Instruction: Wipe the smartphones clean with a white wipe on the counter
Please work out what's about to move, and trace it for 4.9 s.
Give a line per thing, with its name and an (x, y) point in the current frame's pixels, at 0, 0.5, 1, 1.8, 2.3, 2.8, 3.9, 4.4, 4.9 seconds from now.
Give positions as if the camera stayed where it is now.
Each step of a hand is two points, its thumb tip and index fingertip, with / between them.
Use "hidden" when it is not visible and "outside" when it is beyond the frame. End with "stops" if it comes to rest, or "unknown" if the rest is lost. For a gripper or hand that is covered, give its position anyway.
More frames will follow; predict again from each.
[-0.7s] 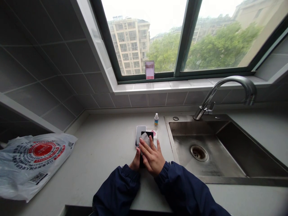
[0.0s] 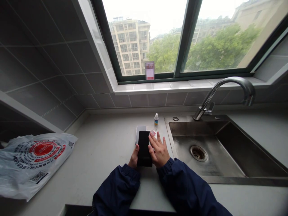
white smartphone with black screen: (144, 149) (141, 146) (143, 148) (148, 154) (146, 149) hidden (147, 153) stops
white wipe: (152, 136) (149, 143) (147, 141) (150, 135) (142, 148) (142, 148) (153, 135) (151, 135) (148, 137)
right hand: (151, 146)/(148, 135) (148, 150)/(144, 146) (147, 152)/(143, 147) (146, 151)/(145, 138) (140, 162)/(135, 150) (141, 160)/(136, 152) (151, 145)/(150, 133) (148, 148)/(147, 135) (145, 153)/(143, 139)

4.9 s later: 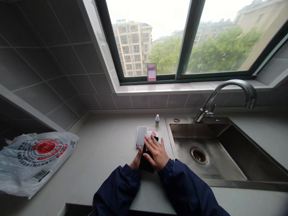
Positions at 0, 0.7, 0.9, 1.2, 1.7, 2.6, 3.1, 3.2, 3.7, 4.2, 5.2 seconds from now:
white smartphone with black screen: (148, 154) (148, 152) (148, 153) (148, 153) (148, 154) (146, 150) (147, 152) (147, 152) (147, 152) (147, 152) (140, 146)
white wipe: (148, 138) (149, 137) (152, 136) (153, 134) (153, 135) (146, 140) (148, 138) (148, 137) (150, 137) (147, 139) (137, 152)
right hand: (145, 153)/(144, 140) (146, 152)/(144, 140) (148, 149)/(147, 137) (150, 147)/(149, 135) (150, 147)/(150, 134) (143, 158)/(141, 143) (145, 153)/(143, 140) (145, 153)/(144, 140) (146, 152)/(146, 138) (143, 156)/(143, 141) (139, 169)/(134, 160)

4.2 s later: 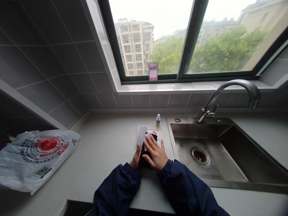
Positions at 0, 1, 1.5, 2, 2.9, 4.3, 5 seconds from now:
white smartphone with black screen: (148, 151) (141, 145) (146, 147) (147, 152) (143, 146) (146, 148) (143, 145)
white wipe: (148, 138) (138, 151) (142, 144) (151, 136) (143, 145) (156, 136) (156, 137)
left hand: (139, 143)/(150, 138) (130, 141)/(146, 144) (136, 143)/(147, 142) (141, 145)/(151, 141) (136, 140)/(146, 139) (139, 142)/(151, 143) (135, 141)/(148, 140)
right hand: (144, 155)/(144, 140) (139, 168)/(135, 159) (142, 159)/(138, 148) (148, 150)/(147, 137) (143, 158)/(140, 149) (155, 142)/(155, 133) (157, 140)/(160, 132)

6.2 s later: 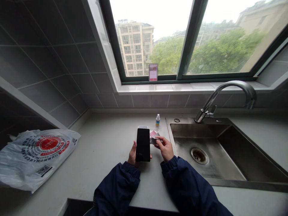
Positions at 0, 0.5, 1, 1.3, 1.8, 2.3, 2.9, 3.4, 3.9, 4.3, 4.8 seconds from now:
white smartphone with black screen: (143, 145) (143, 144) (146, 148) (143, 147) (144, 145) (143, 145) (139, 143) (148, 134) (141, 138) (138, 141) (146, 146)
white wipe: (155, 138) (157, 138) (163, 135) (147, 142) (145, 150) (145, 144) (141, 151) (156, 146) (148, 161) (146, 166) (169, 132)
left hand: (135, 141)/(149, 143) (135, 141)/(148, 143) (138, 141)/(152, 142) (136, 141)/(148, 138) (132, 140)/(146, 139) (139, 142)/(146, 138) (131, 140)/(141, 136) (142, 142)/(136, 133) (134, 137)/(138, 130) (130, 136)/(144, 134) (139, 138)/(155, 141)
right hand: (156, 139)/(155, 137) (163, 135)/(163, 133) (165, 134)/(164, 130) (145, 158)/(140, 149) (144, 159)/(139, 150) (144, 156)/(142, 143) (146, 155)/(139, 151) (157, 141)/(157, 136) (149, 146)/(147, 145) (145, 151)/(145, 157) (169, 133)/(164, 130)

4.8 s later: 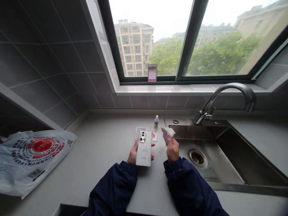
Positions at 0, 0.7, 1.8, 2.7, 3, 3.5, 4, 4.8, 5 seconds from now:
white smartphone with black screen: (144, 148) (145, 150) (145, 152) (146, 154) stops
white wipe: (167, 134) (149, 143) (147, 143) (147, 143) (146, 142) (146, 143) (147, 142) stops
left hand: (137, 140)/(153, 143) (137, 140)/(150, 139) (136, 140)/(145, 135) (138, 141)/(147, 136) (138, 140)/(147, 135) (139, 141)/(148, 136) stops
right hand: (167, 135)/(162, 132) (139, 162)/(140, 144) (142, 156)/(142, 141) (144, 153)/(141, 142) (145, 153)/(142, 142) (145, 153)/(141, 143) (146, 151)/(145, 139) (149, 149)/(147, 138) (148, 149)/(146, 138)

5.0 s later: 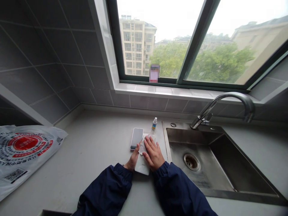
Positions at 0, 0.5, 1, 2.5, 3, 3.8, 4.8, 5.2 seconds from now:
white smartphone with black screen: (144, 157) (145, 159) (138, 148) (140, 148) (143, 157) (137, 147) (141, 152) (142, 155)
white wipe: (146, 144) (146, 144) (137, 157) (139, 149) (145, 140) (137, 153) (145, 142) (145, 140)
left hand: (139, 144)/(146, 139) (138, 145)/(147, 141) (126, 140)/(137, 134) (131, 141)/(143, 138) (138, 145)/(146, 138) (128, 139)/(138, 135) (134, 141)/(144, 136) (136, 143)/(145, 137)
right hand: (145, 152)/(144, 140) (145, 152)/(143, 140) (133, 173)/(131, 156) (139, 163)/(136, 150) (144, 153)/(147, 139) (137, 172)/(132, 159) (143, 156)/(143, 142) (145, 152)/(147, 139)

